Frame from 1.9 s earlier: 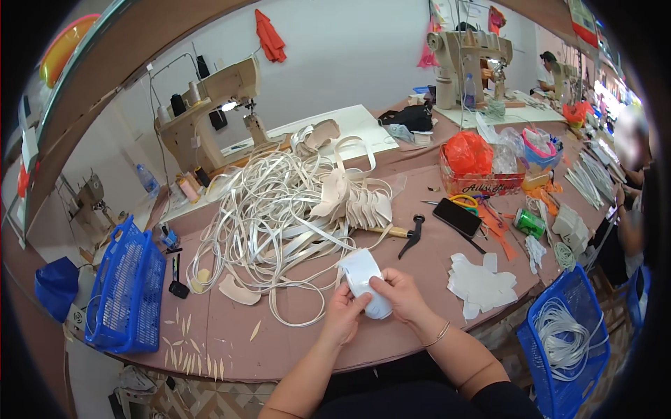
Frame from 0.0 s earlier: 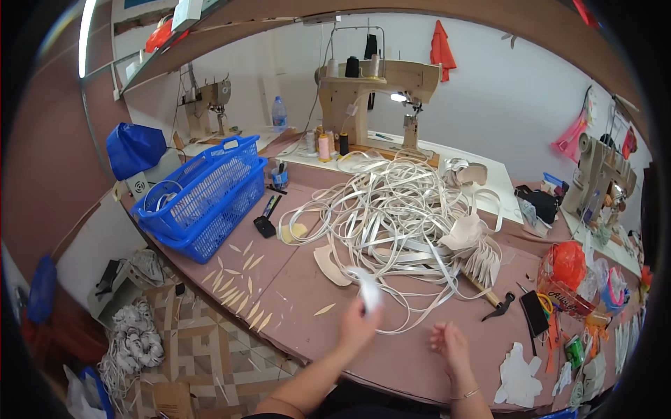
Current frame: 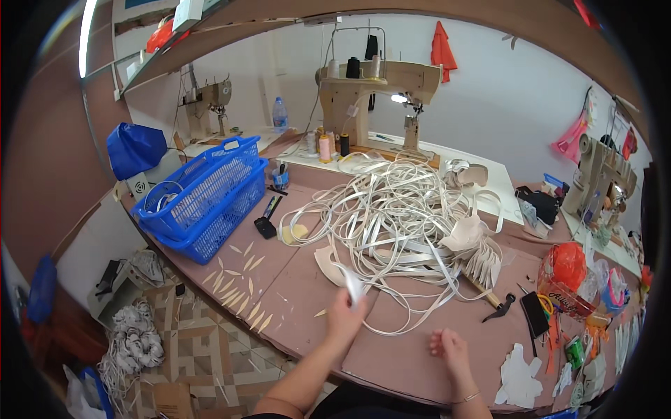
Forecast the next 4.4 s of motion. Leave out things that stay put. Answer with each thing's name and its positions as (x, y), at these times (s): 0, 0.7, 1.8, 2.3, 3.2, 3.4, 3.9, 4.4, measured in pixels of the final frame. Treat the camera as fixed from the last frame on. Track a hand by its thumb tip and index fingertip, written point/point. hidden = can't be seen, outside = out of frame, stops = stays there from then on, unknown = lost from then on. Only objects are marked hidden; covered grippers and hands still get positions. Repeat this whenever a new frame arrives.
white and beige shoe heel piece: (351, 283) (310, 236) (313, 251) stops
white and beige shoe heel piece: (463, 234) (463, 234) (463, 234) (463, 231) (432, 330) (426, 363) stops
small cream leaf-shaped foam strip: (321, 312) (321, 312) (321, 312) (321, 312) (321, 312) (321, 312) (329, 310) (422, 363)
left hand: (366, 300)/(359, 295) (319, 261)/(315, 240) (389, 376)/(398, 374) (445, 244)/(448, 241) (407, 308)/(414, 302) (371, 336)/(373, 325) (323, 318)/(322, 314) (399, 365)/(407, 364)
right hand: (446, 329)/(435, 335) (419, 358)/(420, 354) (497, 309)/(499, 307) (460, 259)/(463, 250) (462, 306)/(449, 295) (447, 353)/(453, 341) (446, 354)/(452, 345) (434, 368)/(425, 365)

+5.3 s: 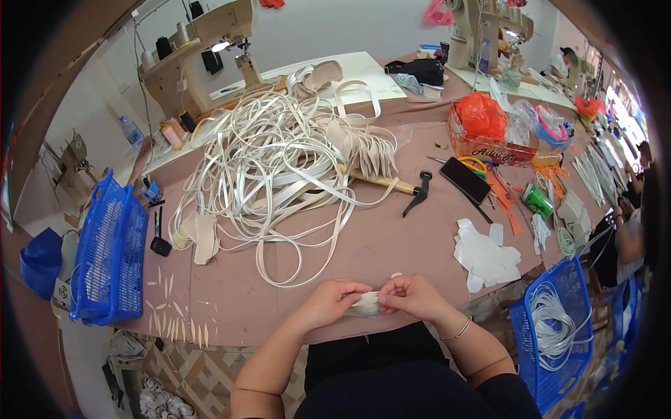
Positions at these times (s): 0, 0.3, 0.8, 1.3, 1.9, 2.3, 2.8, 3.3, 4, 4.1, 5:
white and beige shoe heel piece: (368, 304) (368, 304) (370, 305) (370, 303) (373, 302) (374, 302) (377, 302) (370, 301) (376, 311) (376, 304) (359, 284)
small cream leaf-shaped foam strip: (367, 297) (368, 299) (369, 299) (366, 298) (371, 298) (373, 299) (374, 300) (370, 293) (374, 300) (375, 290) (359, 273)
left hand: (360, 297)/(370, 289) (361, 298)/(371, 292) (360, 299)/(370, 294) (368, 304)/(367, 295) (364, 305)/(363, 297) (366, 308)/(365, 299) (375, 309)/(374, 287) (367, 303)/(365, 286) (363, 308)/(364, 297) (363, 299)/(363, 287) (465, 246)/(467, 235)
right hand: (382, 298)/(381, 299) (382, 300)/(382, 302) (382, 300)/(382, 302) (380, 301)/(381, 301) (381, 300)/(383, 302) (380, 301)/(384, 300) (385, 302)/(383, 290) (390, 294)/(387, 289) (386, 298)/(382, 293) (391, 282)/(388, 274) (491, 259)/(492, 257)

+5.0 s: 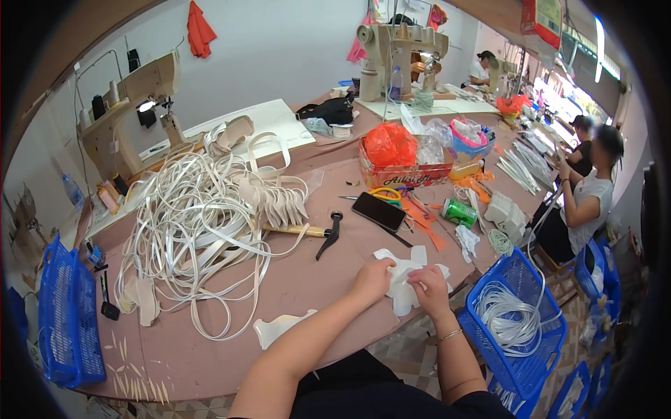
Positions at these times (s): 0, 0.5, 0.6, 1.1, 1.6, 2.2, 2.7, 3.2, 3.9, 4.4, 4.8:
white and beige shoe heel piece: (281, 328) (281, 328) (281, 328) (281, 328) (292, 331) (273, 307) (271, 307) (269, 308) (268, 310) (274, 309) (273, 318)
white fabric lining patch: (411, 277) (441, 261) (402, 285) (312, 351) (332, 315) (292, 321) (293, 320) (290, 320) stops
left hand: (388, 274)/(389, 263) (381, 262)/(384, 260) (370, 269)/(383, 274) (306, 358)/(305, 346) (284, 337)/(283, 310) (285, 330)/(278, 307) (285, 334)/(280, 311) (284, 336)/(279, 314) (286, 337)/(278, 317) (292, 335)/(284, 321) (290, 334)/(281, 322)
right hand: (416, 280)/(416, 279) (476, 271)/(479, 266) (442, 285)/(444, 281) (327, 352)/(318, 341) (345, 311)/(339, 303) (302, 326)/(301, 310) (300, 324)/(301, 311) (298, 325)/(298, 312) (294, 328)/(296, 317) stops

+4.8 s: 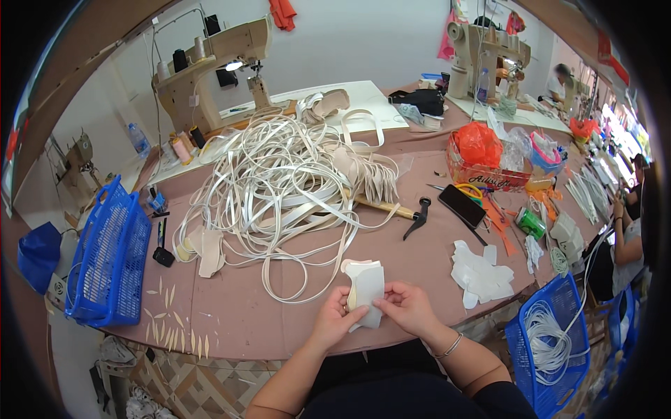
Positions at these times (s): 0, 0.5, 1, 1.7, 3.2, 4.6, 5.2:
white and beige shoe heel piece: (359, 287) (350, 285) (350, 284) (353, 303) (321, 267) (317, 253) (349, 297)
white fabric lining patch: (369, 295) (360, 298) (358, 299) (353, 303) (320, 266) (315, 251) (348, 296)
left hand: (366, 307)/(360, 294) (359, 300)/(352, 289) (357, 298)/(347, 280) (352, 302)/(351, 287) (327, 267)/(325, 259) (319, 256)/(320, 239) (343, 269)/(350, 269)
right hand: (376, 301)/(376, 293) (370, 303)/(370, 292) (367, 303)/(368, 293) (358, 288)/(361, 268) (345, 288)/(347, 280) (339, 250)/(337, 247) (355, 270)/(346, 260)

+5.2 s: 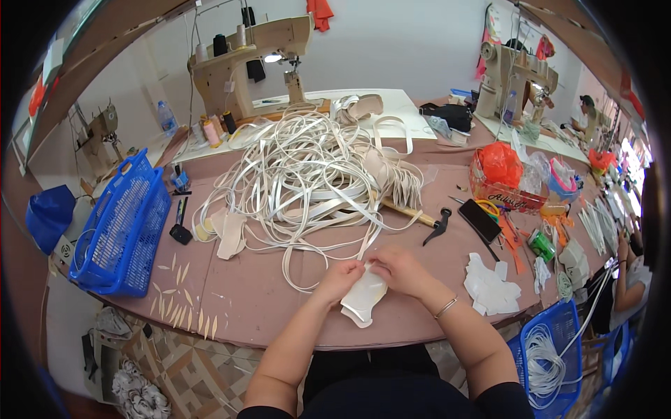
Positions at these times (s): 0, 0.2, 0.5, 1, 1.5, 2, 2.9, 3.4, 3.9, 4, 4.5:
white fabric lining patch: (365, 293) (366, 288) (368, 287) (369, 300) (372, 301) (375, 304) (375, 295) (375, 297) (375, 296) (375, 295) (367, 288)
left hand: (362, 266)/(369, 268) (363, 267)/(367, 267) (365, 269)/(367, 269) (364, 277)/(368, 276) (367, 280)/(370, 279) (377, 288)/(374, 274) (371, 285)/(374, 279) (368, 286)/(370, 282) (367, 278)/(369, 272) (368, 279)/(372, 275) (373, 286)/(378, 279)
right hand: (376, 268)/(369, 257) (377, 288)/(370, 284) (382, 297)/(376, 293) (375, 283)/(375, 277) (379, 282)/(379, 278) (380, 281)/(380, 269) (379, 282)/(380, 271) (376, 278)/(380, 277) (375, 274)/(381, 273) (376, 274)/(383, 273) (393, 288)/(385, 272)

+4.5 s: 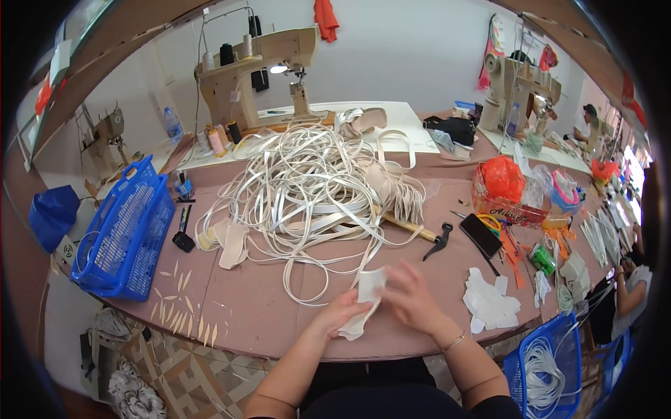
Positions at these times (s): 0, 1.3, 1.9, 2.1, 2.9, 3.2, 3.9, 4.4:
white and beige shoe heel piece: (365, 302) (377, 286) (376, 286) (381, 285) (385, 286) (387, 295) (392, 285) (387, 290)
left hand: (371, 300)/(376, 293) (361, 290)/(366, 281) (361, 286)/(366, 279) (375, 295)/(372, 280) (369, 297)/(368, 283) (367, 300)/(369, 287) (379, 300)/(393, 285) (372, 297)/(373, 286)
right hand: (391, 302)/(383, 286) (391, 287)/(389, 281) (393, 306)/(390, 290) (404, 292)/(396, 283) (405, 292)/(399, 277) (400, 286)/(389, 283) (397, 299)/(403, 293) (386, 299)/(387, 293)

